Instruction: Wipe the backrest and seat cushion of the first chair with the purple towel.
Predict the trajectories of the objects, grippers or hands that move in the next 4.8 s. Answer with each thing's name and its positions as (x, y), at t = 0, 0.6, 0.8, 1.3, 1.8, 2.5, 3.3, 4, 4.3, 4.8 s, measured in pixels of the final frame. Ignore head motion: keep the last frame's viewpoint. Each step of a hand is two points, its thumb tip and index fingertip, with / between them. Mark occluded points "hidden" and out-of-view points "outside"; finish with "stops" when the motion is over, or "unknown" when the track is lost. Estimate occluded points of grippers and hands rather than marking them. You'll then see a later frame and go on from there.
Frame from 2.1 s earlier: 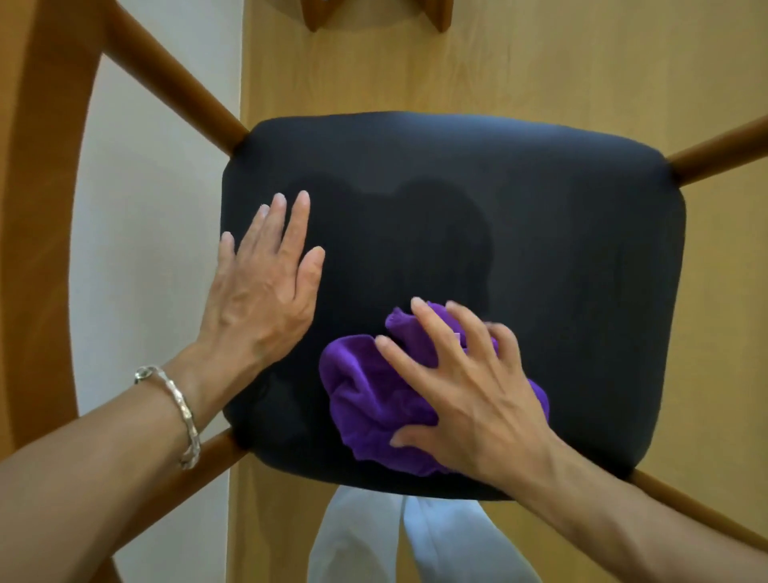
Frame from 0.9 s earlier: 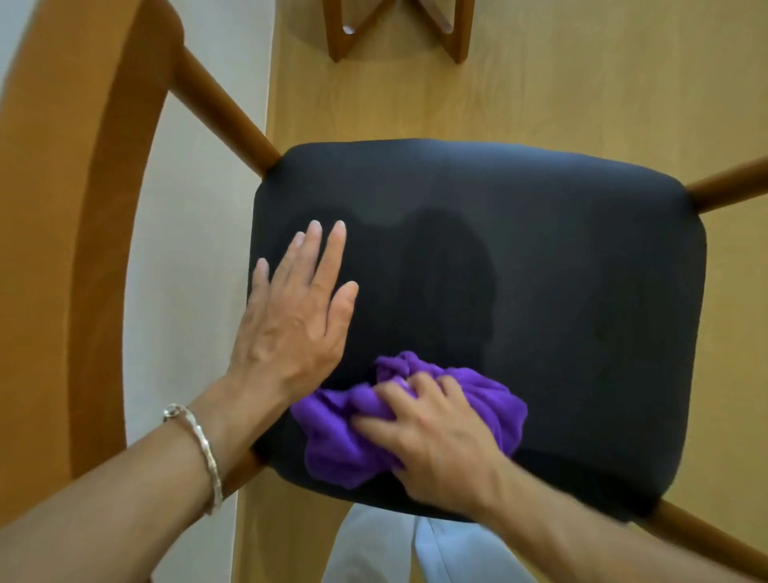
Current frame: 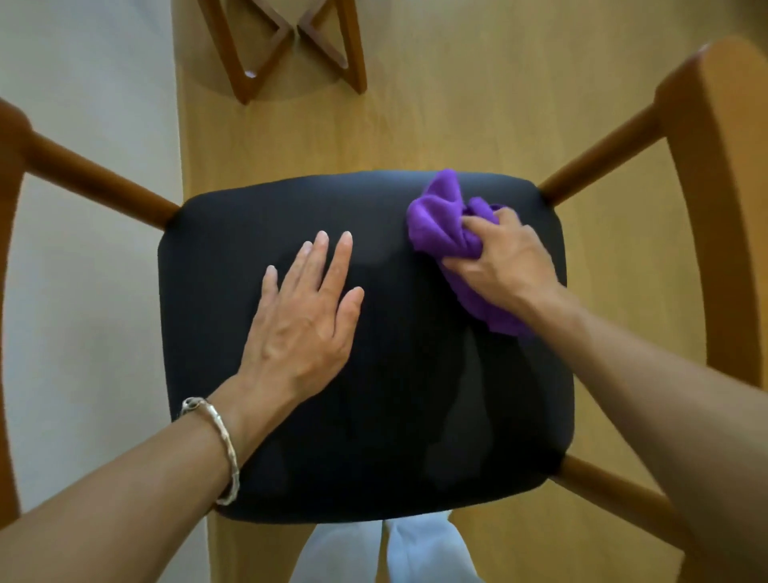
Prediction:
purple towel: (462, 246) (495, 204) (511, 274) (528, 244) (521, 304) (764, 151) outside outside outside outside
left hand: (355, 290)/(340, 229) (407, 237)/(395, 185) (441, 275)/(435, 222) (479, 267)/(471, 221) (474, 327)/(456, 269) (740, 326)/(693, 214) outside outside unknown
right hand: (442, 249)/(453, 211) (482, 203)/(498, 170) (490, 298)/(511, 266) (519, 234)/(543, 212) (513, 308)/(532, 285) outside outside outside outside outside

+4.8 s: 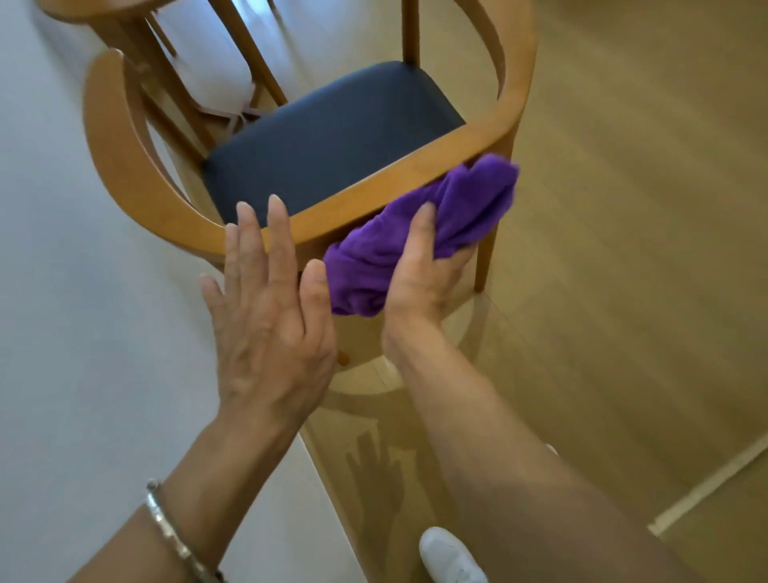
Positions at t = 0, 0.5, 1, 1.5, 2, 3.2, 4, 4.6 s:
purple towel: (414, 228) (505, 154) (381, 238) (288, 244) (326, 235) (95, 112) (127, 198) (311, 226)
left hand: (309, 263)/(269, 193) (333, 282)/(290, 228) (238, 365)/(167, 334) (187, 400)/(121, 371) (206, 357)/(143, 338) (38, 179)/(4, 169) (53, 199)/(23, 189) (179, 307)/(135, 278)
right hand: (423, 204)/(465, 214) (527, 106)/(534, 123) (386, 286)/(342, 287) (275, 311)/(263, 303) (322, 312)/(301, 306) (40, 115)/(48, 98) (66, 231)/(76, 231) (301, 297)/(286, 294)

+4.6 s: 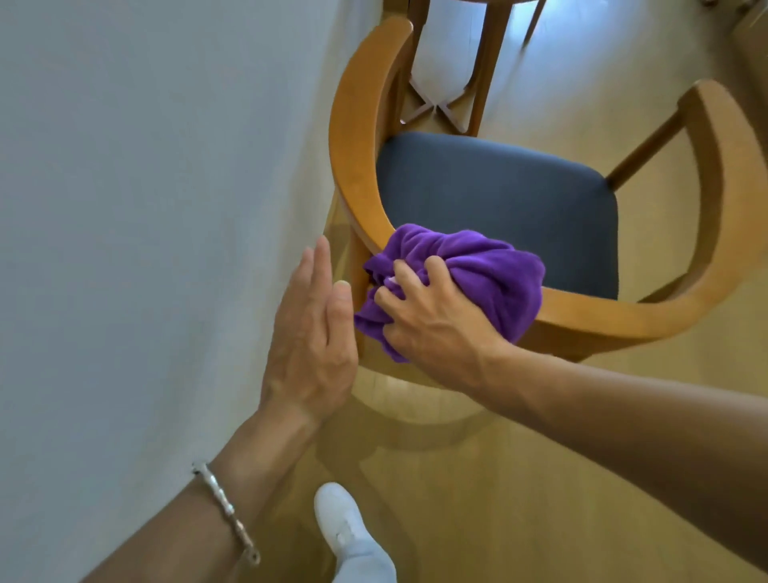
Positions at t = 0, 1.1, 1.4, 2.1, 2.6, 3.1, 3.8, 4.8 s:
purple towel: (456, 282) (712, 325) (739, 275) (752, 173) (730, 91) (701, 68) (547, 147) (477, 242)
left hand: (342, 287)/(323, 234) (751, 297)/(732, 240) outside outside/(744, 144) (700, 122)/(676, 98) (672, 86)/(647, 71) (502, 145)/(466, 154) (442, 182)/(423, 198)
right hand: (407, 327)/(395, 312) (735, 300)/(733, 299) (746, 246)/(763, 243) (760, 154)/(764, 142) (716, 83)/(724, 74) (689, 62)/(687, 48) (538, 137)/(532, 131) (472, 271)/(455, 254)

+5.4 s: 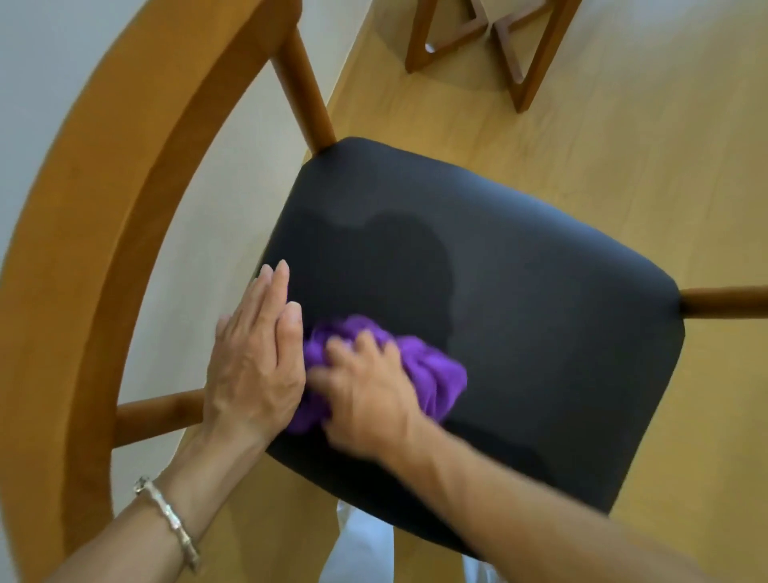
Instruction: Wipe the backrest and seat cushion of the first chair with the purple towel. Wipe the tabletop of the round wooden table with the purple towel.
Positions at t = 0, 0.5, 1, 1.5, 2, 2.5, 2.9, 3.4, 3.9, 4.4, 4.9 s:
purple towel: (374, 370) (379, 211) (430, 217) (434, 413) (521, 434) (590, 336) (614, 458) hidden hidden hidden hidden
left hand: (295, 311)/(287, 265) (274, 289)/(267, 241) (299, 290)/(292, 246) (396, 327)/(387, 272) (488, 348)/(466, 292) (512, 351)/(491, 297) (610, 364)/(605, 273) unknown
right hand: (317, 402)/(299, 370) (351, 225)/(344, 194) (422, 227)/(407, 188) (398, 440)/(377, 395) (486, 446)/(485, 403) (570, 357)/(586, 319) (610, 441)/(602, 399) unknown

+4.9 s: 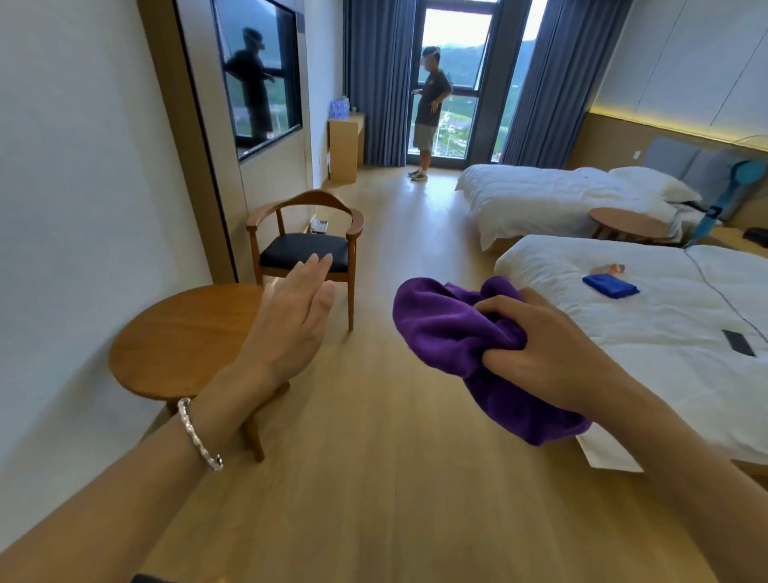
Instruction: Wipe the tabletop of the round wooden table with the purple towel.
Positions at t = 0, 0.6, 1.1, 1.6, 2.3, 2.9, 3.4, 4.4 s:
purple towel: (478, 351) (459, 260) (361, 200) (246, 190) (207, 281) (218, 316) (201, 348) (196, 367)
left hand: (334, 281)/(331, 250) (387, 217)/(379, 205) (300, 189)/(286, 182) (195, 188)/(179, 190) (196, 287)/(186, 309) (230, 329)/(218, 350) (245, 354)/(236, 372) (249, 358)/(238, 376)
right hand: (470, 352)/(459, 316) (455, 259)/(448, 244) (355, 197)/(347, 188) (238, 188)/(228, 185) (203, 281)/(197, 289) (230, 321)/(201, 319) (205, 355)/(189, 361) (191, 369)/(179, 378)

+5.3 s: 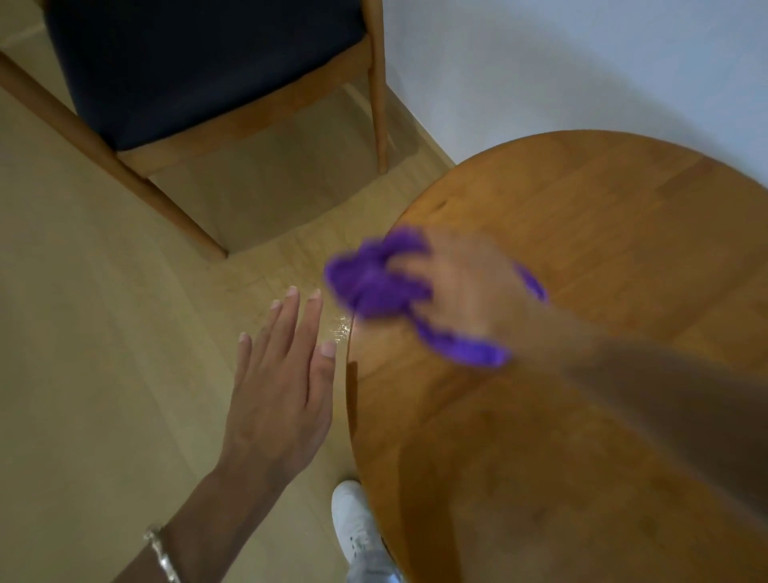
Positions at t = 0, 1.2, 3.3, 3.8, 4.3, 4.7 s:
purple towel: (420, 295) (531, 189) hidden (623, 325) (643, 359) (763, 305)
left hand: (321, 340)/(311, 288) (451, 165)/(438, 126) (653, 161)/(644, 129) (733, 178)/(723, 142) (744, 197)/(733, 156) (744, 224)/(729, 184)
right hand: (397, 292)/(378, 262) (495, 178)/(490, 159) unknown

